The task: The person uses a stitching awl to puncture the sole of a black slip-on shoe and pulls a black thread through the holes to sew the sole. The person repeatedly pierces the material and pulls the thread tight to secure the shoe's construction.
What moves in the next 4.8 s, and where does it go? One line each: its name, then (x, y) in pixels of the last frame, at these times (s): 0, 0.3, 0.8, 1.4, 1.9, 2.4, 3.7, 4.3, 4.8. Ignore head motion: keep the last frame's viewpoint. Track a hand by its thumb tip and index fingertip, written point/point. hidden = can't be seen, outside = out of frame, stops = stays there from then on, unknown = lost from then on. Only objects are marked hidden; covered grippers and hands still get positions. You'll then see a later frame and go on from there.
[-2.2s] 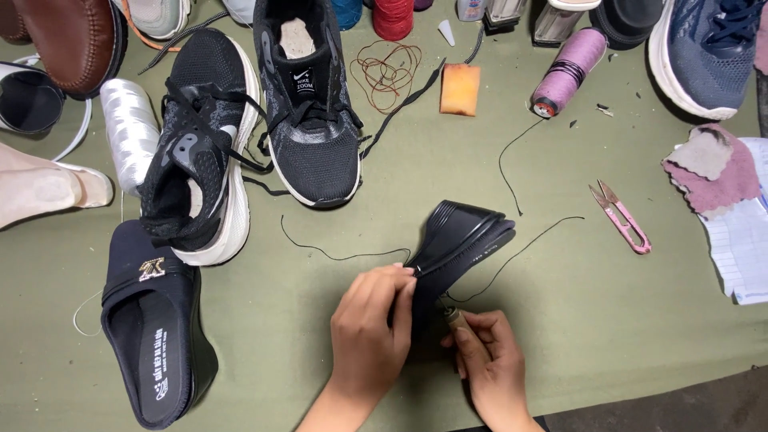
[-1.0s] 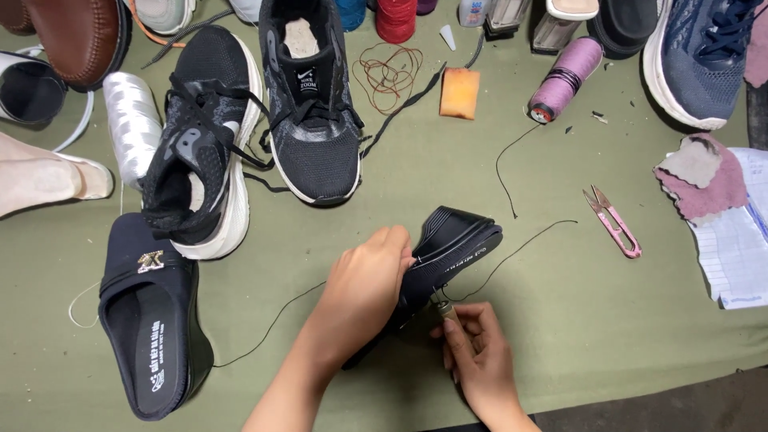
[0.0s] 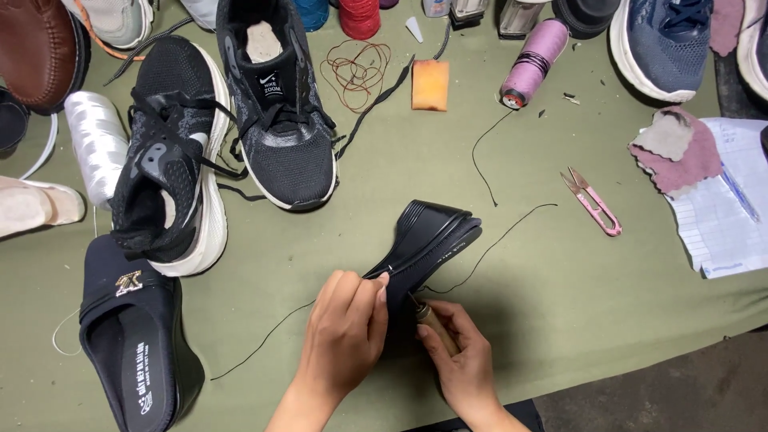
black wedge slip-on shoe: (410, 262) (414, 260) (411, 246) (414, 251) (416, 245) (420, 251) (449, 274) (425, 266) (423, 269)
wooden-handled stitching awl: (430, 319) (432, 316) (418, 293) (427, 304) (433, 298) (437, 294) (462, 334) (476, 357) (520, 324)
length of black thread: (310, 304) (310, 304) (310, 304) (310, 304) (310, 304) (310, 304) (310, 304) (492, 309) (419, 268)
left hand: (380, 291)/(382, 294) (421, 306)/(387, 282) (388, 258)/(380, 260) (397, 258)/(385, 284) (392, 248)/(389, 273) (398, 250)/(392, 255) (413, 292)/(421, 286) (391, 249)/(380, 255) (390, 247)/(389, 252)
right hand: (422, 327)/(423, 308) (424, 321)/(424, 307) (420, 287)/(400, 282) (424, 310)/(418, 305) (427, 305)/(428, 294) (430, 296)/(430, 301) (464, 316)/(446, 333) (470, 359)/(459, 375) (518, 333)/(510, 311)

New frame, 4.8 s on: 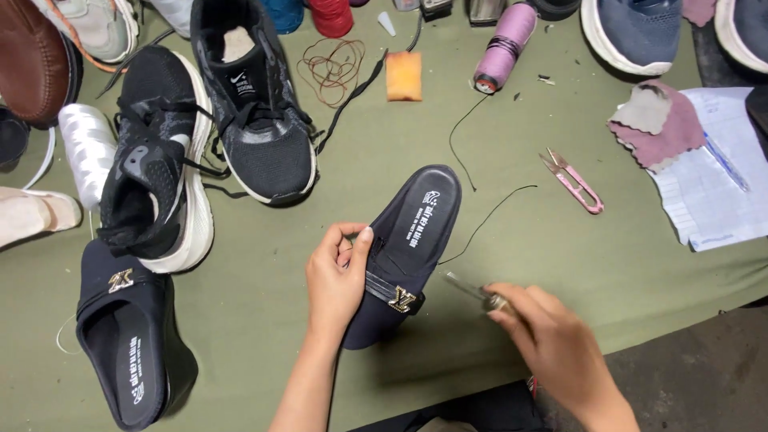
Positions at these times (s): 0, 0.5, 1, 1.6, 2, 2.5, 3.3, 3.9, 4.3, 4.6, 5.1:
black wedge slip-on shoe: (401, 254) (398, 257) (385, 259) (399, 268) (370, 247) (383, 253) (383, 245) (369, 232) (368, 231) (367, 229) (359, 231)
wooden-handled stitching awl: (499, 304) (530, 279) stops
length of black thread: (382, 246) (383, 252) (384, 246) (405, 253) (381, 251) (397, 254) (384, 245) (389, 234) (377, 231) (381, 225) (369, 226)
left hand: (367, 234)/(368, 240) (354, 235)/(360, 236) (357, 236)/(360, 234) (385, 253)/(383, 256) (359, 246)/(349, 241) (372, 245)/(360, 247) (368, 237)/(356, 242) (361, 222)/(346, 226) (360, 220)/(347, 223) (347, 203)/(340, 230) (342, 199)/(336, 230)
right hand: (498, 313)/(491, 292) (445, 269)/(446, 255) (383, 245)/(391, 246) (400, 253)/(410, 258) (380, 261)/(389, 266) (395, 278)/(406, 258) (372, 257)/(383, 249) (394, 246)/(398, 229) (373, 239)/(379, 226) (383, 228)/(384, 232) (369, 230)/(374, 236)

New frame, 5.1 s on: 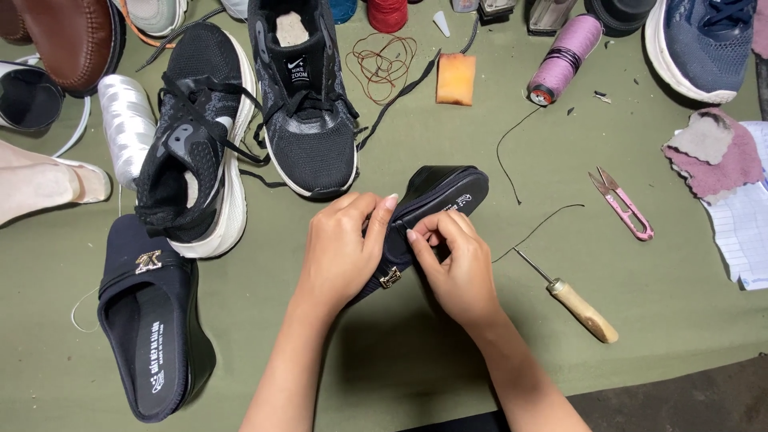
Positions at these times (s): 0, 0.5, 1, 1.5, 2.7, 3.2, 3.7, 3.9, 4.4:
black wedge slip-on shoe: (403, 235) (408, 235) (407, 240) (410, 242) (417, 266) (415, 271) (416, 270) (416, 271) (423, 275)
left hand: (392, 199)/(379, 231) (398, 201)/(388, 226) (402, 205)/(392, 227) (408, 210)/(395, 225) (396, 240)/(399, 244) (390, 229)/(387, 246) (383, 218)/(380, 235) (388, 225)/(383, 237) (399, 236)/(395, 246)
right hand: (412, 234)/(417, 242) (419, 247)/(433, 228) (411, 234)/(417, 238) (424, 236)/(426, 232) (451, 253)/(457, 258) (440, 265)/(439, 268) (453, 261)/(452, 268) (452, 262)/(446, 263) (450, 274)/(463, 288)

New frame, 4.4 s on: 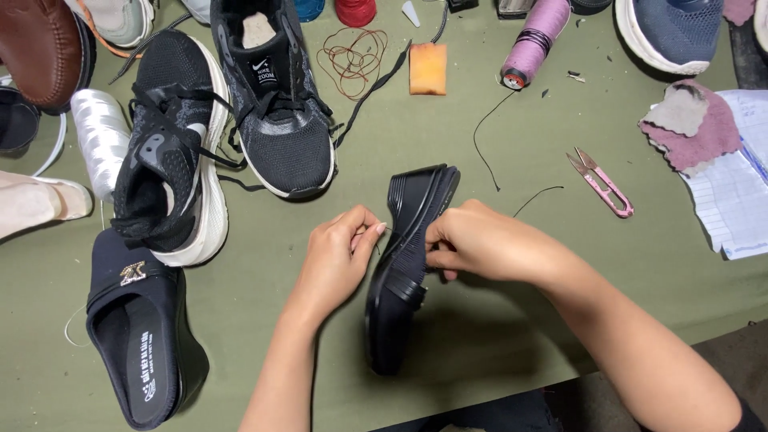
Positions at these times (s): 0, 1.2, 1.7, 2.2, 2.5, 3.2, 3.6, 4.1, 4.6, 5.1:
black wedge slip-on shoe: (406, 264) (408, 274) (398, 262) (373, 264) (393, 264) (377, 271) (392, 277) (401, 236) (406, 243) (412, 246)
length of black thread: (394, 232) (382, 252) (361, 251) (339, 266) (353, 246) (420, 233) (377, 274) (441, 235) (402, 224) (399, 227)
left hand: (380, 228)/(376, 237) (338, 273)/(338, 287) (278, 254)/(292, 271) (233, 244)/(252, 257) (272, 252)/(280, 260) (356, 265)/(350, 293) (348, 259)/(367, 280) (353, 201)/(367, 228) (373, 188)/(375, 214) (347, 188)/(361, 218)
right hand: (432, 261)/(445, 274) (647, 192)/(649, 176) (357, 353)/(347, 328) (345, 354)/(340, 343) (411, 235)/(398, 217) (370, 268)/(380, 284) (415, 246)/(412, 268) (358, 266)/(365, 272) (433, 185)/(430, 209) (426, 189)/(418, 209)

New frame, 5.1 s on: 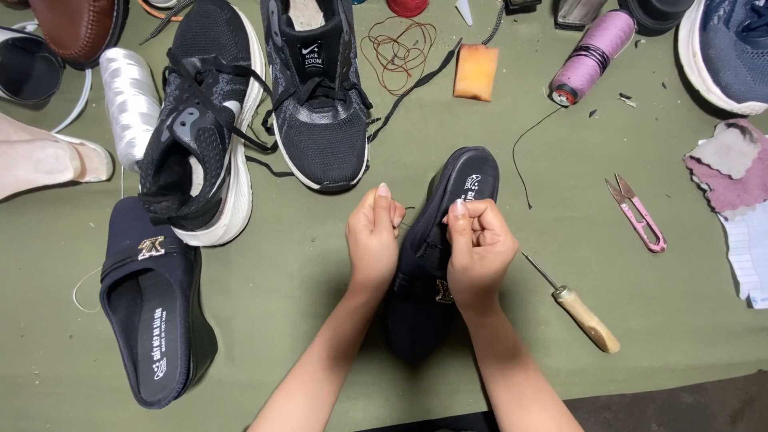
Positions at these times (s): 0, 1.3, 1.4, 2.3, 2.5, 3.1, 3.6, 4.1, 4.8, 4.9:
black wedge slip-on shoe: (432, 252) (442, 257) (437, 253) (441, 261) (449, 267) (423, 270) (408, 265) stops
length of black thread: (427, 235) (419, 240) (415, 241) (443, 240) (383, 250) (430, 251) (414, 257) (403, 250) (360, 248) (361, 253)
left hand: (377, 187)/(388, 220) (318, 241)/(334, 230) (393, 237)/(413, 228) (427, 233)/(429, 262) (430, 233)/(435, 262) (394, 230)/(397, 246) (377, 228)/(384, 235) (372, 228)/(383, 247) (308, 235)/(310, 264) (283, 234)/(284, 265)
right hand: (462, 202)/(450, 220) (476, 198)/(471, 222) (471, 198)/(461, 216) (474, 224)/(464, 231) (455, 254)/(470, 264) (482, 250)/(453, 246) (453, 237)/(453, 241) (422, 247)/(414, 267) (417, 265)/(424, 246) (369, 278)/(394, 247)

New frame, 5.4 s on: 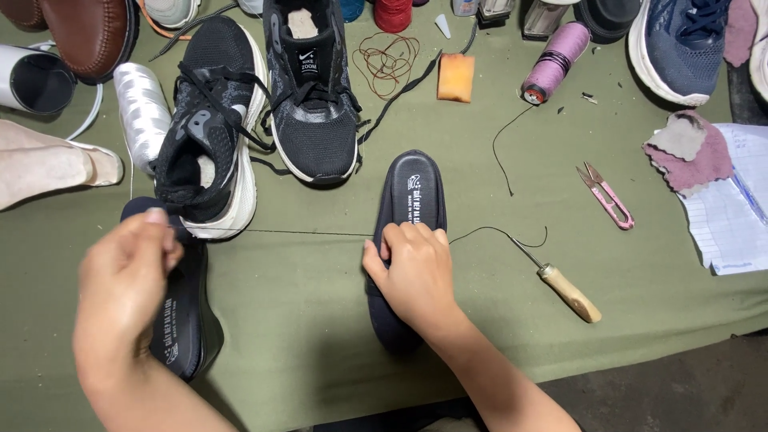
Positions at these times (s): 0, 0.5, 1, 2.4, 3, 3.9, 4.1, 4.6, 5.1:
black wedge slip-on shoe: (408, 250) (424, 237) (437, 257) (427, 263) (424, 264) (430, 260) (431, 259) (429, 266) (428, 266)
length of black thread: (348, 234) (395, 218) (435, 240) (408, 249) (408, 238) (332, 237) (334, 234) (331, 242) (454, 239)
left hand: (148, 219)/(168, 257) (359, 213)/(368, 212) (425, 241)/(411, 258) (404, 243)/(409, 243) (404, 225)/(403, 255) (432, 182)/(419, 217) (434, 179)/(413, 210) (429, 173)/(416, 205) (423, 176)/(409, 205)
right hand: (371, 242)/(392, 261) (423, 217)/(440, 242) (451, 234)/(457, 257) (447, 238)/(447, 250) (426, 243)/(438, 261) (421, 249)/(430, 271) (428, 251)/(421, 260) (423, 256)/(435, 270) (470, 232)/(486, 254)

